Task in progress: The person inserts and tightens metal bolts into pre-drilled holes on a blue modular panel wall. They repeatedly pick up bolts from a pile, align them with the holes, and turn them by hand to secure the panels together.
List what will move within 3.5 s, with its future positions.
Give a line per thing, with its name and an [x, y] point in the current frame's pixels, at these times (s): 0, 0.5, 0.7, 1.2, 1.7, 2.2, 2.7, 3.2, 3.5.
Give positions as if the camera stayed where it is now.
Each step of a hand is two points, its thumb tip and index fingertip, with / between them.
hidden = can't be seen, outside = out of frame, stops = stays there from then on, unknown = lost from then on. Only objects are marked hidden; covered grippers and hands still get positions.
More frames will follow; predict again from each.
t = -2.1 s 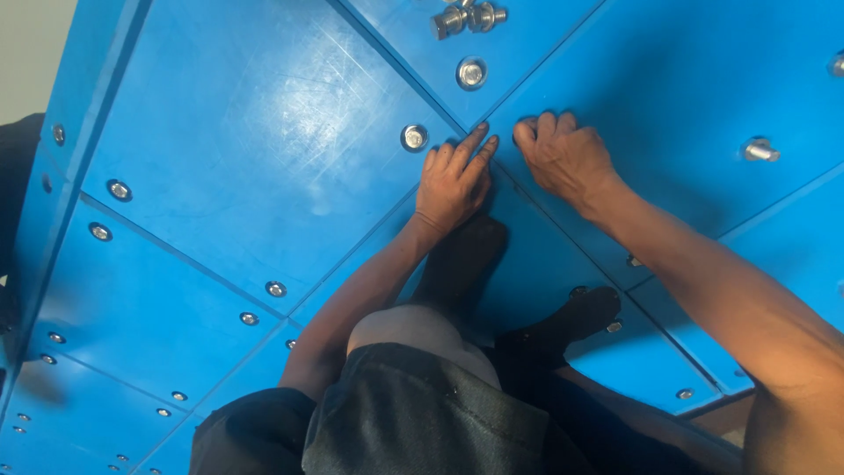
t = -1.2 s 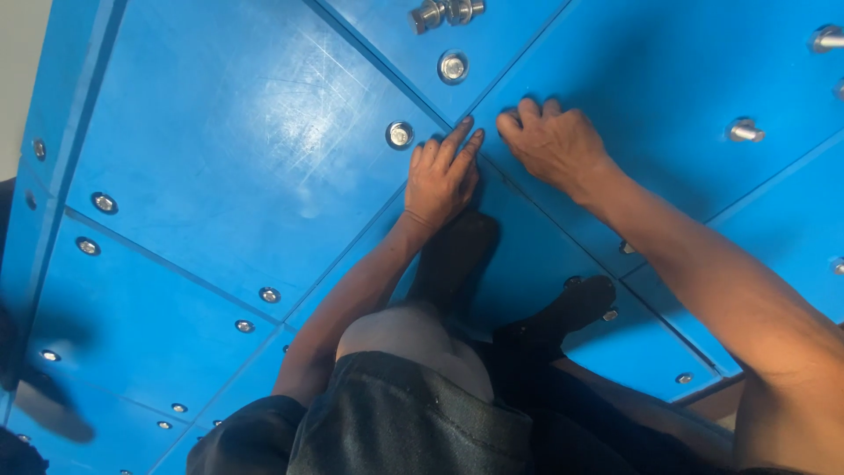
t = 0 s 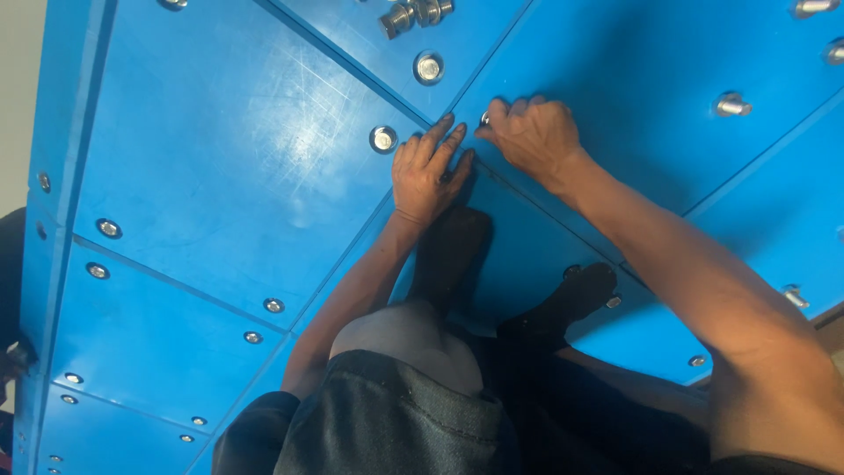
silver hex bolt with washer: [434, 9] [434, 9] [434, 9] [434, 9] [434, 9] [434, 9] [434, 9] [432, 27] [431, 36]
left hand: [469, 154]/[463, 126] [465, 154]/[463, 126] [466, 154]/[465, 126] [467, 152]/[462, 123] [467, 151]/[459, 122] [468, 150]/[465, 123] [453, 156]/[452, 133] [449, 162]/[445, 138] [460, 160]/[452, 142]
right hand: [484, 133]/[514, 123] [486, 130]/[507, 118] [488, 130]/[504, 118] [481, 128]/[504, 121] [488, 120]/[500, 110] [611, 116]/[626, 112] [607, 108]/[618, 97] [392, 22]/outside [430, 72]/[408, 34]

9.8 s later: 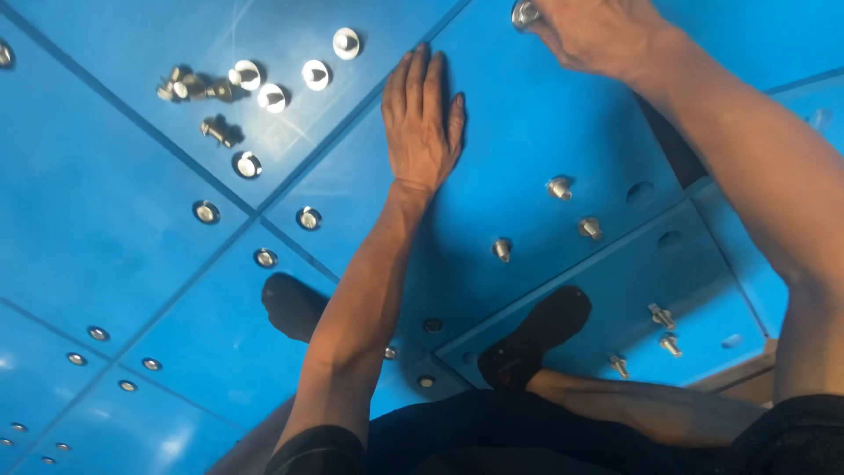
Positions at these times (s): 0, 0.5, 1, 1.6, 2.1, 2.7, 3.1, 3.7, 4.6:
silver hex bolt with washer: [525, 13] [520, 32] [518, 29] [521, 29] [523, 30] [518, 30] [517, 37] [522, 35] [525, 28]
right hand: [533, 34]/[536, 22] [522, 36]/[538, 23] [527, 32]/[539, 19] [528, 40]/[556, 25] [527, 42]/[549, 16] [516, 41]/[546, 11] [519, 37]/[538, 15] [533, 31]/[554, 6] [526, 30]/[554, 14]

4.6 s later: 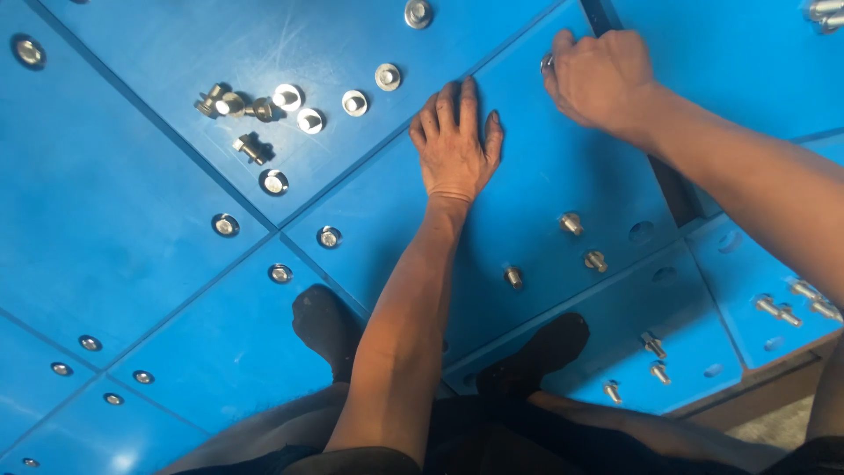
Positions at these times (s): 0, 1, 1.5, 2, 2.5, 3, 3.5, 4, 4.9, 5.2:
silver hex bolt with washer: [549, 63] [588, 52] stops
silver hex bolt with washer: hidden [708, 239] [718, 217] [710, 213] [705, 213] [707, 221] [716, 221] [681, 230] [696, 217] [694, 213]
left hand: [496, 115]/[469, 78] [499, 106]/[471, 68] [513, 95]/[481, 56] [665, 207]/[698, 178] [673, 208]/[705, 181] [671, 222]/[673, 217] [667, 225]/[661, 210] [648, 316]/[656, 307] [694, 187]/[700, 179] [695, 187]/[702, 178]
right hand: [550, 65]/[576, 53] [703, 249]/[707, 230] [706, 227]/[725, 215] [708, 220]/[722, 208] [703, 218]/[713, 208] [705, 223]/[720, 216] [713, 227]/[733, 221] [675, 236]/[694, 230] [696, 219]/[703, 214] [691, 221]/[700, 217]

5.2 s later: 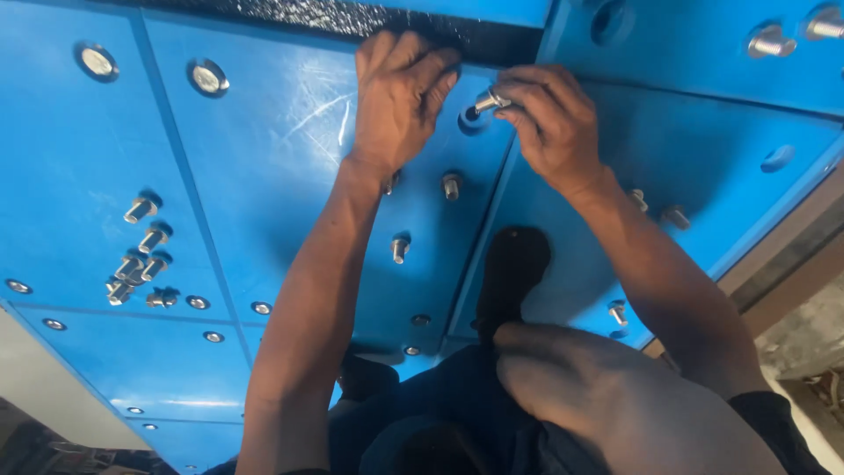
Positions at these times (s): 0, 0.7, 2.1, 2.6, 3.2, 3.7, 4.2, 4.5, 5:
silver hex bolt with washer: [489, 100] [471, 128] [489, 121] hidden hidden [494, 110] [482, 118] [490, 99] [489, 115]
left hand: [456, 79]/[458, 59] [440, 101]/[440, 63] [309, 202]/[272, 185] [370, 166]/[323, 148] [349, 182]/[303, 163] [308, 192]/[279, 173] [305, 189]/[272, 169] [308, 199]/[279, 178] [307, 194]/[279, 171]
right hand: [494, 112]/[501, 99] [485, 138]/[467, 126] [508, 126]/[509, 117] unknown

